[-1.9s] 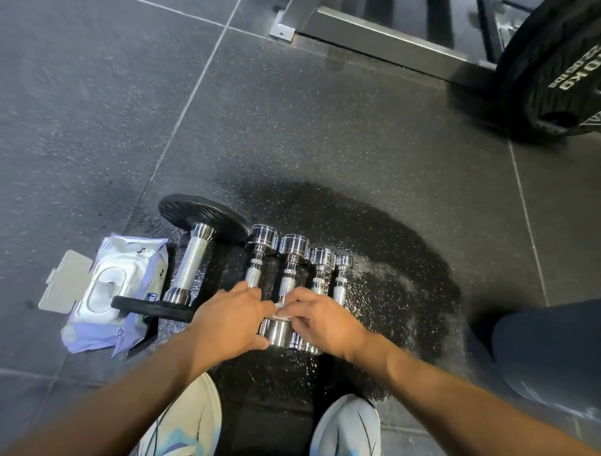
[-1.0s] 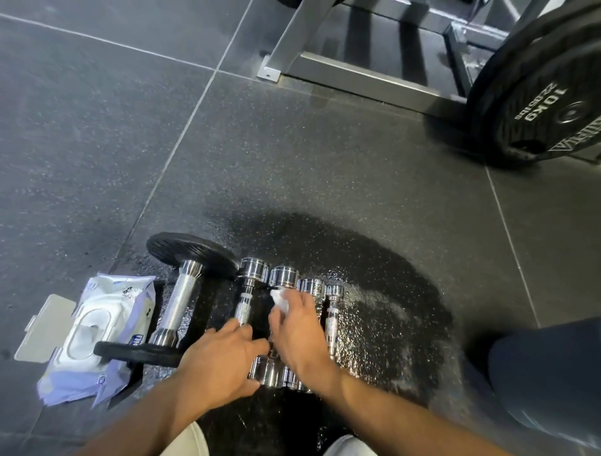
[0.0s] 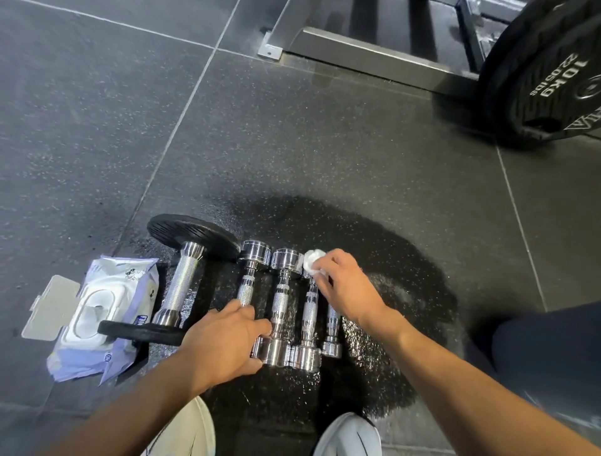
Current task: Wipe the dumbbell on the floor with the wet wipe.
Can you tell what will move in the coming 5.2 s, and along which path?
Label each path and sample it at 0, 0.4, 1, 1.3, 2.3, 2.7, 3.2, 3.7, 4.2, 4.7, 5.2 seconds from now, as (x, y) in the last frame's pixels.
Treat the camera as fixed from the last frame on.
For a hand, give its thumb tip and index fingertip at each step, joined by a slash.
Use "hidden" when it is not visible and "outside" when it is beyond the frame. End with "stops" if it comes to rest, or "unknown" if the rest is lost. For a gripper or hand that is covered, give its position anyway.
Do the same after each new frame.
white wet wipe: (313, 262) (303, 315) (311, 307) (307, 327) (315, 348) (320, 349) (320, 333) (295, 327) (298, 319) (304, 300) (303, 292)
right hand: (316, 273)/(314, 268) (296, 334)/(302, 340) (318, 334)/(305, 320) (315, 336)/(303, 336) (318, 365)/(314, 351) (324, 369)/(325, 355) (311, 364)/(311, 339) (288, 364)/(294, 341) (301, 350)/(296, 342) (314, 322)/(299, 299) (314, 313)/(312, 316)

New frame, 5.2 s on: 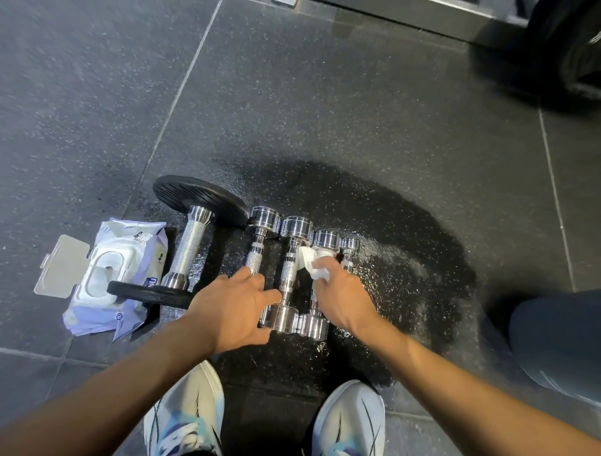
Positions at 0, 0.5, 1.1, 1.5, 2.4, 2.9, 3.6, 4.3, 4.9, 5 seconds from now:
white wet wipe: (313, 261) (325, 241) (317, 262) (315, 273) (310, 264) (309, 266) (308, 283) (308, 261) (305, 258) (307, 264)
right hand: (323, 282)/(321, 285) (344, 245)/(335, 237) (321, 279)/(318, 287) (320, 289)/(323, 288) (334, 285)/(324, 278) (327, 262)/(317, 250) (311, 286)/(304, 281) (320, 262)/(311, 255) (329, 261)/(323, 254) (323, 270)/(318, 265)

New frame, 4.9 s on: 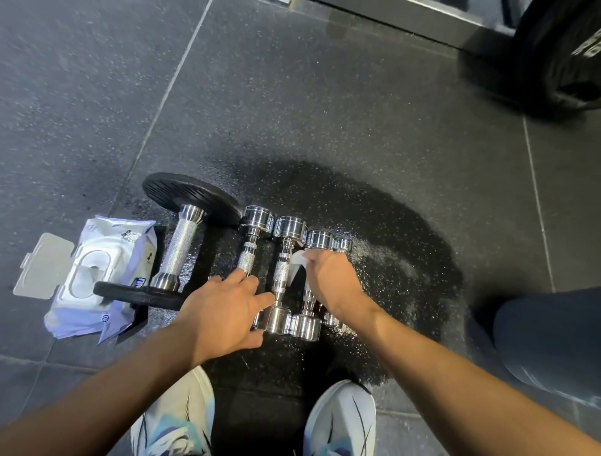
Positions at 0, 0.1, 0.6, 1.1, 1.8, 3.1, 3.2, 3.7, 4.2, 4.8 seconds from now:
white wet wipe: (299, 259) (300, 264) (300, 275) (300, 285) (300, 277) (300, 275) (301, 271) (315, 262) (308, 259) (310, 278)
right hand: (322, 262)/(316, 255) (316, 270)/(311, 265) (321, 271)/(302, 261) (315, 283)/(303, 272) (318, 268)/(300, 253) (322, 261)/(299, 252) (323, 261)/(312, 256) (324, 262)/(330, 250) (309, 249)/(336, 271) (307, 258)/(318, 274)

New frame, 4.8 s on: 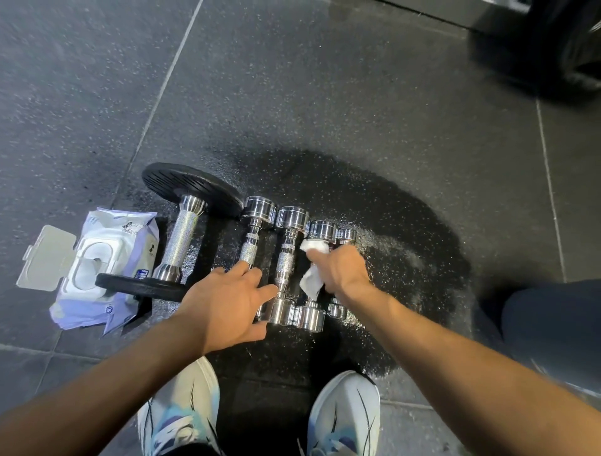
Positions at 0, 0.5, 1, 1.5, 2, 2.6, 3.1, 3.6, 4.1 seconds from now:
white wet wipe: (313, 269) (312, 264) (312, 263) (311, 290) (310, 288) (303, 259) (306, 261) (304, 255) (300, 278)
right hand: (309, 248)/(321, 264) (308, 260)/(314, 268) (306, 271)/(310, 283) (305, 295)/(316, 317) (313, 279)/(324, 285) (329, 277)/(309, 257) (304, 290)/(307, 280) (327, 272)/(330, 267) (323, 291)/(309, 280)

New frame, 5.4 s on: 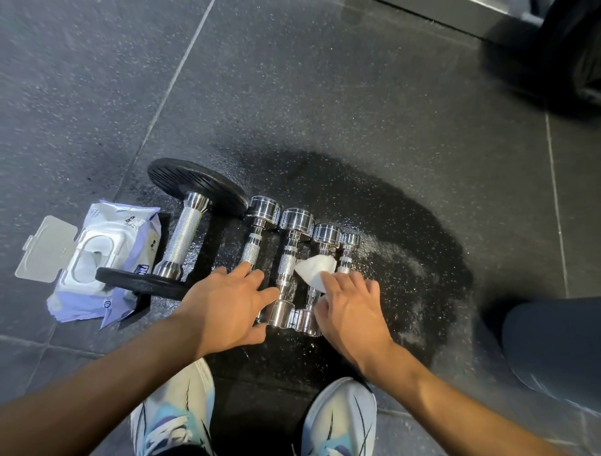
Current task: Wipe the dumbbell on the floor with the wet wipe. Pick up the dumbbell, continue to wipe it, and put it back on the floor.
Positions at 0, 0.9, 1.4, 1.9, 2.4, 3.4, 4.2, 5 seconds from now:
white wet wipe: (315, 271) (316, 272) (309, 284) (363, 252) (350, 250) (344, 273) (343, 279) hidden
smallest chrome dumbbell: (344, 269) (344, 269) (344, 269) (344, 269) (344, 269) (344, 269) (358, 279) hidden
right hand: (324, 296)/(324, 280) (342, 305)/(313, 267) (351, 311)/(302, 281) (388, 252)/(377, 240) (359, 270)/(348, 253) (342, 285)/(338, 278) (344, 267)/(352, 272) unknown

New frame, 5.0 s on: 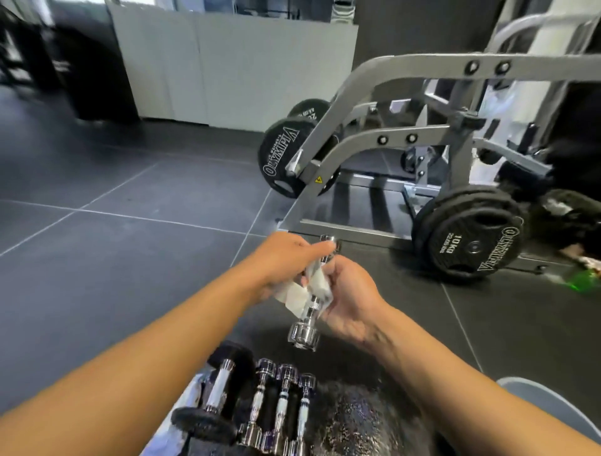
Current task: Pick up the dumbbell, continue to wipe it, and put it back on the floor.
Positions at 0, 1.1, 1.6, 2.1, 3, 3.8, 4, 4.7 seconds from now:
white wet wipe: (308, 291) (312, 292) (307, 290) (308, 308) (302, 287) (320, 314) (317, 293) (300, 307)
smallest chrome dumbbell: (315, 293) (287, 295) (282, 297) (277, 294) (293, 289) (292, 298) (295, 299) (300, 298)
left hand: (336, 243)/(312, 269) (308, 261)/(305, 257) (300, 257)/(300, 256) (298, 253)/(295, 253) (307, 247)/(303, 250) (313, 262)/(310, 255) (314, 262)/(311, 257) (318, 263)/(314, 263)
right hand: (318, 275)/(295, 264) (318, 284)/(310, 281) (315, 280)/(315, 272) (321, 291)/(317, 301) (320, 288)/(302, 254) (324, 268)/(335, 286) (337, 273)/(312, 271) (291, 284)/(300, 271)

